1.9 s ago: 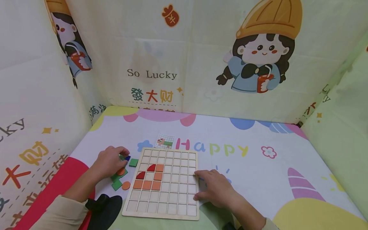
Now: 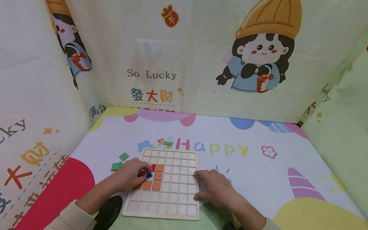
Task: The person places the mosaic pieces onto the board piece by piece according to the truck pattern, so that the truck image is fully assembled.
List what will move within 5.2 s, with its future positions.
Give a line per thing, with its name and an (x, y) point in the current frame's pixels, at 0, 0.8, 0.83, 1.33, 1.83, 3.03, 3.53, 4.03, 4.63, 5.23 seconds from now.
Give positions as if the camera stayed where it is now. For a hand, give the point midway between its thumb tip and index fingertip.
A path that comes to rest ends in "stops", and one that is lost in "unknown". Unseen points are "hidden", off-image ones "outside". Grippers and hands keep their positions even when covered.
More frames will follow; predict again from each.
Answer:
left hand: (148, 179) (148, 179) (148, 178) (148, 179) (148, 178) (147, 177) (136, 166) (132, 165) stops

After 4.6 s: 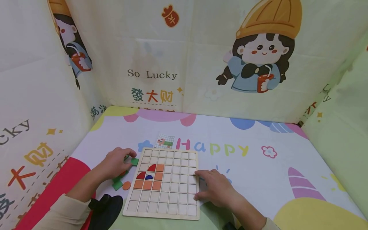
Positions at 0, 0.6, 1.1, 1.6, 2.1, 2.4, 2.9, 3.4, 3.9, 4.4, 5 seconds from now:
green square tile: (135, 162) (134, 161) (138, 159) (147, 165) (156, 171) (162, 172) (166, 176) stops
left hand: (132, 164) (131, 164) (137, 163) (145, 168) (155, 173) (160, 174) (165, 177) (165, 178) (167, 178) (157, 171) (135, 163)

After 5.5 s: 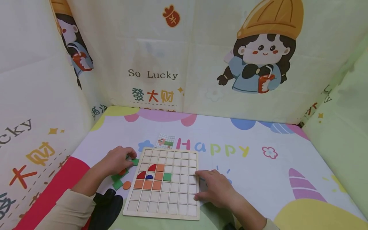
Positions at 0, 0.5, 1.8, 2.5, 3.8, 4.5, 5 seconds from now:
green square tile: (135, 162) (135, 162) (143, 161) (164, 171) (175, 178) stops
left hand: (132, 164) (132, 165) (141, 164) (163, 173) (177, 178) (158, 163) (132, 158)

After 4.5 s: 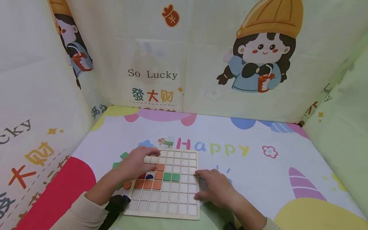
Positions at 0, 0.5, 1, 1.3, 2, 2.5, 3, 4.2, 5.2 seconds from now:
green square tile: (124, 155) (124, 155) (124, 155) (125, 156) (125, 156) (126, 155) (126, 156) (157, 166) (180, 177)
left hand: (158, 163) (132, 157) (125, 157) (124, 156) (123, 158) (123, 157) (123, 157) (155, 166) (180, 178)

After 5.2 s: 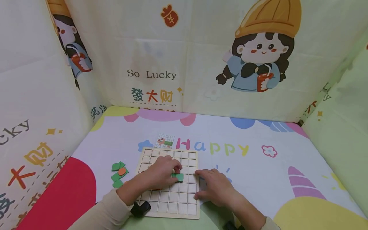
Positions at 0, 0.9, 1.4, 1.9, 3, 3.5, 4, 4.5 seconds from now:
left hand: (179, 177) (182, 178) (184, 178) (184, 178) (183, 180) (182, 177) (161, 163) (132, 162)

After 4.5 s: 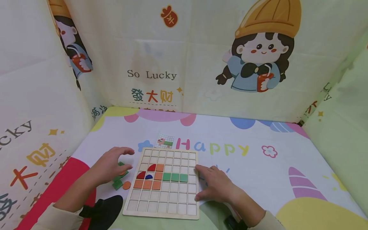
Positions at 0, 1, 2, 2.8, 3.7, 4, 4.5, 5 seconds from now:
green square tile: (116, 167) (116, 167) (114, 168) (117, 164) (149, 168) (159, 171) (173, 175) (184, 177)
left hand: (132, 162) (112, 170) (112, 170) (113, 167) (147, 170) (158, 172) (172, 176) (182, 178)

